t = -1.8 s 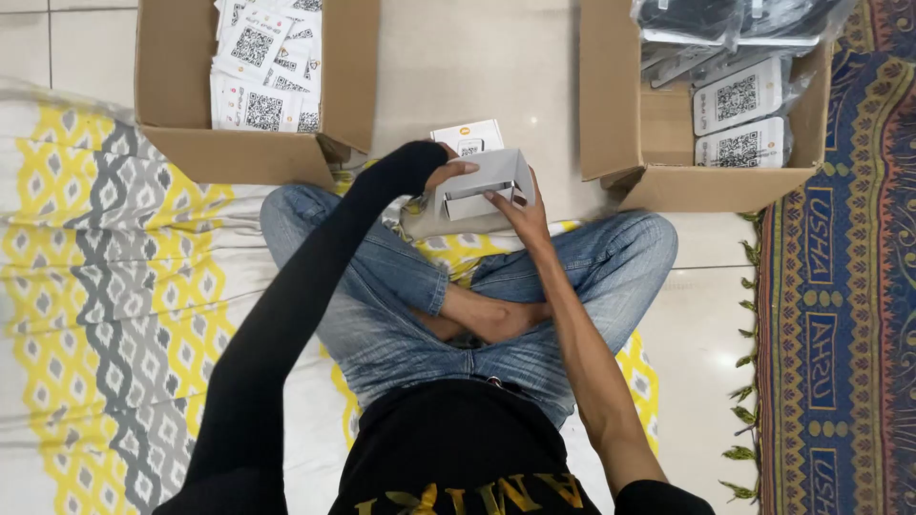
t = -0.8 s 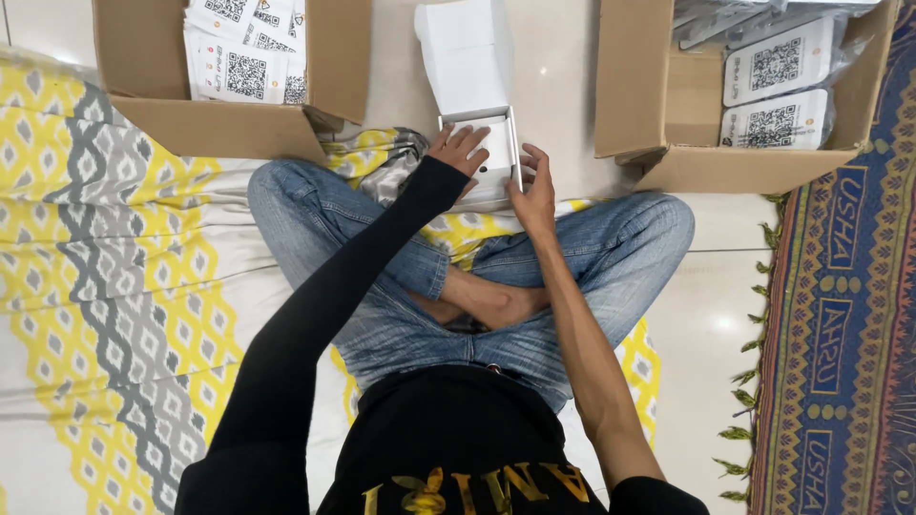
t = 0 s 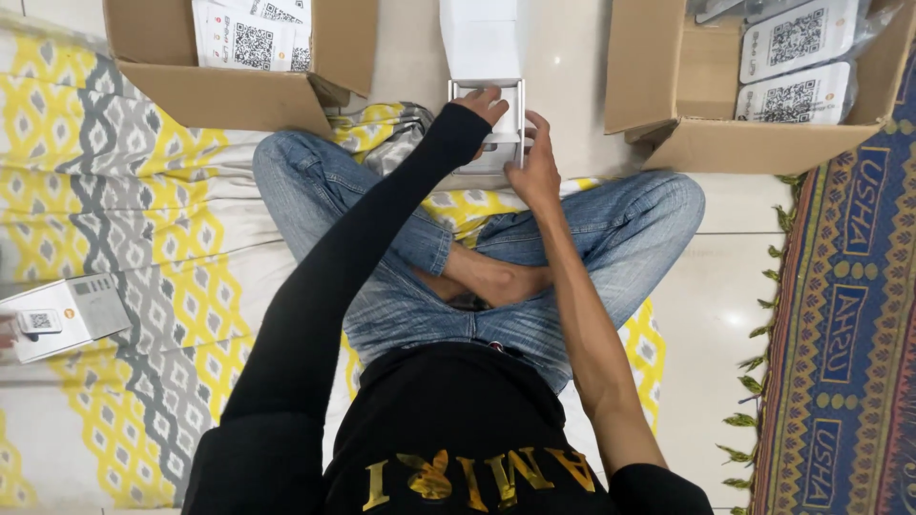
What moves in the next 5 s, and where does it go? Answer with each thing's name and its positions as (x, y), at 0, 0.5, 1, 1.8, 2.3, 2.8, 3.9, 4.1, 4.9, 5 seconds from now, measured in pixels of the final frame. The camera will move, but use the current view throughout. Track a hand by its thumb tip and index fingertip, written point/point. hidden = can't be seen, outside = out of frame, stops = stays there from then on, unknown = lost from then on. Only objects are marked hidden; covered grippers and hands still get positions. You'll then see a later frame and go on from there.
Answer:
white product box with hinged lid: (485, 126) (487, 107) (484, 78) (487, 67) (490, 84) (487, 130) (487, 130) (487, 130) (487, 96) (490, 90)
plastic-wrapped QR code speaker: (799, 39) (799, 39) (799, 39) (799, 39) (799, 39) (816, 38) (493, 263) (487, 150) (489, 97) (489, 97)
left hand: (478, 142)/(501, 107) (478, 115)/(494, 101) (488, 94)/(493, 87) (482, 102)/(496, 75) (480, 105)/(484, 78) (601, 93)/(612, 59) (477, 306)/(474, 228) (484, 200)/(467, 118) (462, 15)/outside (466, 49)/outside
right hand: (507, 166)/(529, 113) (496, 140)/(527, 108) (500, 110)/(523, 67) (507, 101)/(524, 99) (516, 129)/(526, 90) (812, 50)/(878, 23) (511, 325)/(533, 224) (508, 200)/(522, 122) outside (516, 26)/outside

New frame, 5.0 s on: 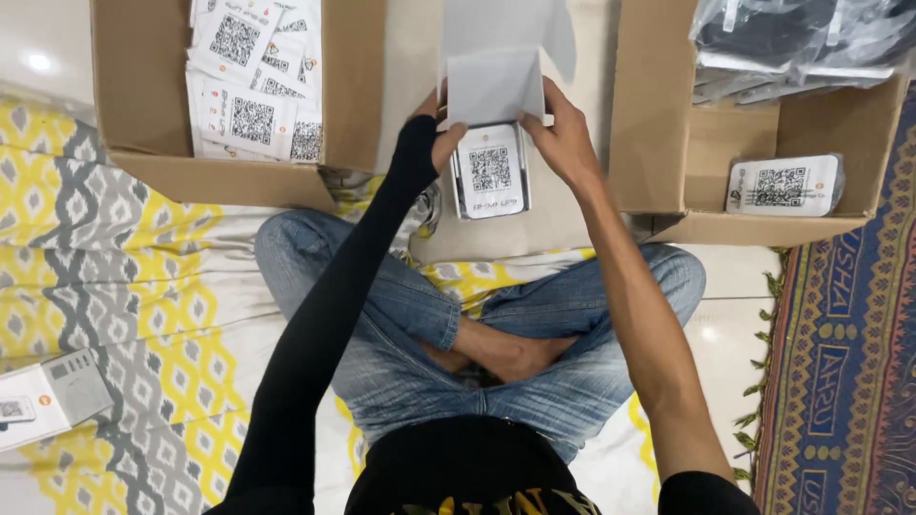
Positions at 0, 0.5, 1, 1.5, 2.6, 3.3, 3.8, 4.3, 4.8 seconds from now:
white product box with hinged lid: (490, 164) (497, 178) (490, 184) (495, 97) hidden hidden hidden hidden hidden
white product box with hinged lid: (49, 399) (49, 399) (49, 399) (49, 399) (244, 351) (532, 222) (531, 197) (525, 190) (512, 176)
left hand: (465, 124)/(448, 70) (493, 228)/(465, 144) (468, 254)/(446, 207) (483, 217)/(484, 171) (257, 389)/(226, 373) (519, 280)/(550, 256) (514, 256)/(539, 236) (537, 178)/(528, 146) (505, 219)/(517, 198)
right hand: (518, 110)/(531, 72) (512, 223)/(524, 139) (510, 253)/(532, 203) (506, 212)/(503, 182) (235, 362)/(231, 309) (565, 216)/(568, 183) (547, 264)/(580, 216) (529, 200)/(550, 178) (536, 214)/(558, 180)

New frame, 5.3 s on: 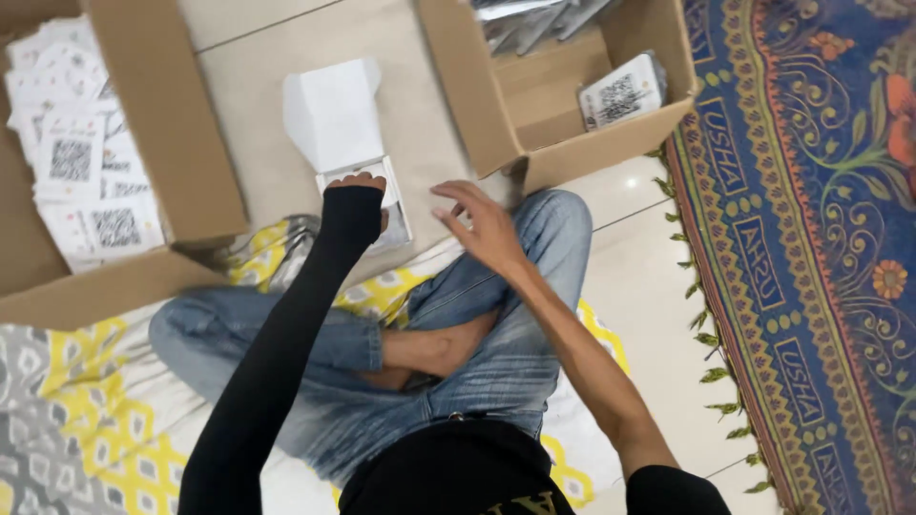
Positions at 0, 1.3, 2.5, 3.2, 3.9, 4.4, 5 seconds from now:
white product box with hinged lid: (364, 203) (375, 183) (375, 183) (375, 183) (369, 187) (367, 197) (381, 212)
plastic-wrapped QR code speaker: (620, 96) (435, 354) (365, 182) (365, 182) hidden hidden hidden
white QR code card: (113, 227) (113, 227) (142, 241) (377, 207) (366, 210) hidden hidden
left hand: (381, 197)/(384, 183) (427, 417)/(379, 343) (129, 245)/(112, 201) (352, 213)/(354, 215) (338, 207)/(314, 151) (354, 231)/(315, 176) (378, 280)/(352, 243)
right hand: (442, 211)/(442, 184) (455, 393)/(445, 326) (119, 221)/(97, 208) (393, 205)/(403, 205) (389, 186)/(370, 139) (405, 229)/(373, 164) (414, 262)/(414, 216)

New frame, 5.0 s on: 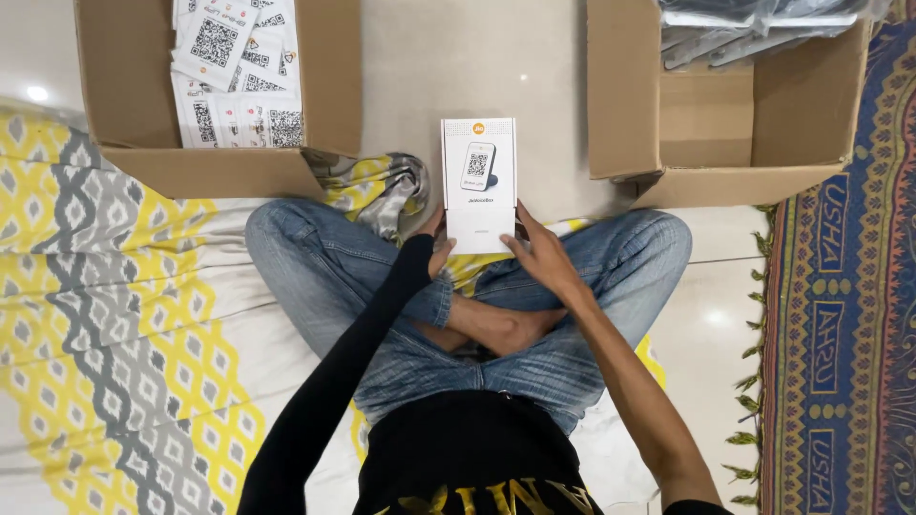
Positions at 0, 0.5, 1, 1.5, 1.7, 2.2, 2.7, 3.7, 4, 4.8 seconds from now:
white product box with hinged lid: (479, 183) (470, 9) hidden hidden hidden hidden hidden hidden hidden hidden
white product box with hinged lid: hidden hidden hidden (55, 410) (92, 400) (254, 417) (496, 217) (506, 190) (493, 184) (497, 172)
left hand: (452, 246)/(440, 203) (476, 169)/(467, 123) (431, 249)/(428, 226) (139, 351)/(115, 343) (75, 380)/(14, 394) (285, 441)/(253, 427) (484, 260)/(445, 220) (504, 186)/(481, 186) (472, 105)/(480, 79) (496, 187)/(502, 176)
right hand: (501, 241)/(514, 197) (477, 175)/(480, 110) (440, 238)/(426, 219) (203, 390)/(188, 384) (236, 395)/(220, 386) (260, 415)/(247, 374) (525, 237)/(538, 195) (514, 195)/(530, 178) (506, 204)/(530, 168) (521, 211)/(542, 173)

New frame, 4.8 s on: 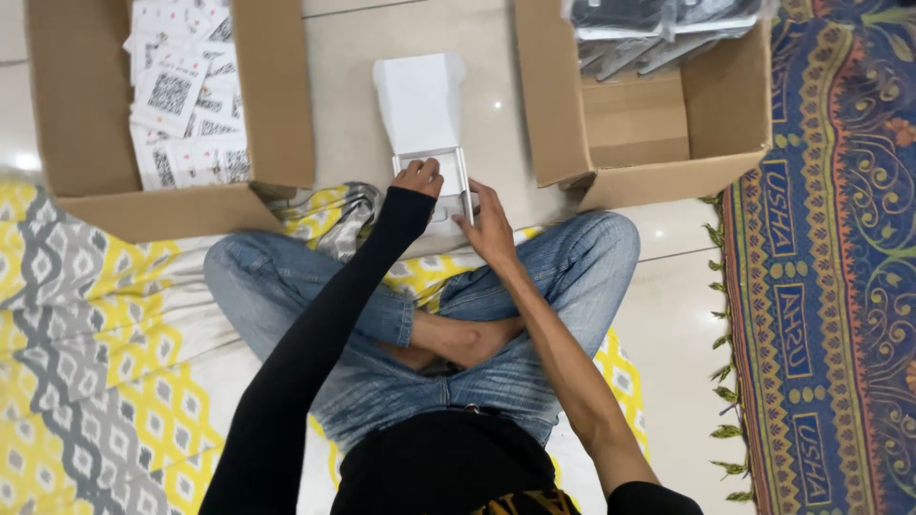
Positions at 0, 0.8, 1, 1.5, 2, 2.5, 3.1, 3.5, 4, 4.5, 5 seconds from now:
plastic-wrapped QR code speaker: hidden (612, 117) (535, 290) (457, 399) (444, 263) (425, 208) (424, 187) (424, 187) (424, 187) hidden hidden
white QR code card: hidden hidden hidden hidden hidden hidden hidden (209, 171) (408, 247) (439, 224) (419, 226)
white QR code card: hidden hidden hidden hidden hidden hidden hidden hidden (349, 189) (372, 212) (120, 164)
left hand: (431, 200)/(436, 189) (615, 129)/(605, 123) (531, 276)/(520, 278) (450, 403)/(452, 377) (426, 273)/(399, 232) (417, 217)/(402, 178) (206, 175)/(190, 147) (172, 150)/(149, 123) (386, 238)/(387, 240) (390, 235)/(388, 242) (380, 224)/(385, 216)
right hand: (456, 219)/(469, 181) (642, 115)/(647, 79) (516, 339)/(544, 271) (486, 374)/(471, 358) (466, 257)/(465, 229) (433, 204)/(433, 177) (217, 164)/(201, 157) (207, 163)/(192, 147) (428, 232)/(432, 234) (460, 208)/(461, 209) (444, 208)/(444, 208)

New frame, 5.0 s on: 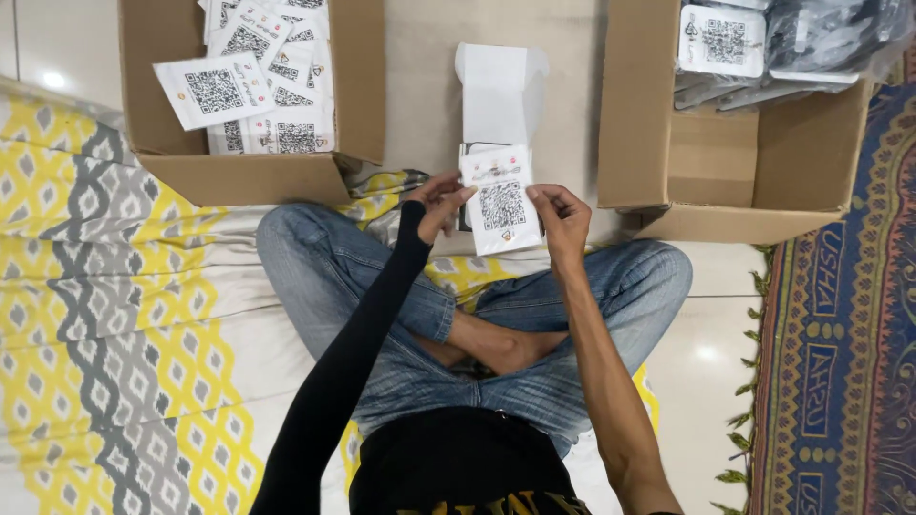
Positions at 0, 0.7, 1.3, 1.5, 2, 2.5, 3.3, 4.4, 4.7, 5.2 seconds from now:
white product box with hinged lid: (494, 179) (494, 179) (503, 182) (510, 181) (515, 191) (505, 201) (490, 213) outside hidden hidden
white QR code card: (501, 205) (503, 181) (501, 191) (501, 191) hidden hidden hidden hidden hidden hidden
left hand: (464, 196)/(466, 188) (485, 181)/(474, 187) (477, 171)/(473, 118) (479, 185)/(479, 129) (498, 231)/(481, 142) (472, 245)/(456, 207) (478, 255)/(483, 258) (486, 153)/(480, 90) (476, 222)/(482, 174) (343, 282)/(337, 258)
right hand: (532, 192)/(529, 192) (520, 181)/(529, 185) (532, 173)/(547, 123) (547, 182)/(544, 140) (525, 229)/(545, 160) (527, 254)/(545, 210) (508, 278)/(510, 270) (499, 165)/(503, 115) (474, 241)/(480, 201) (442, 251)/(440, 227)

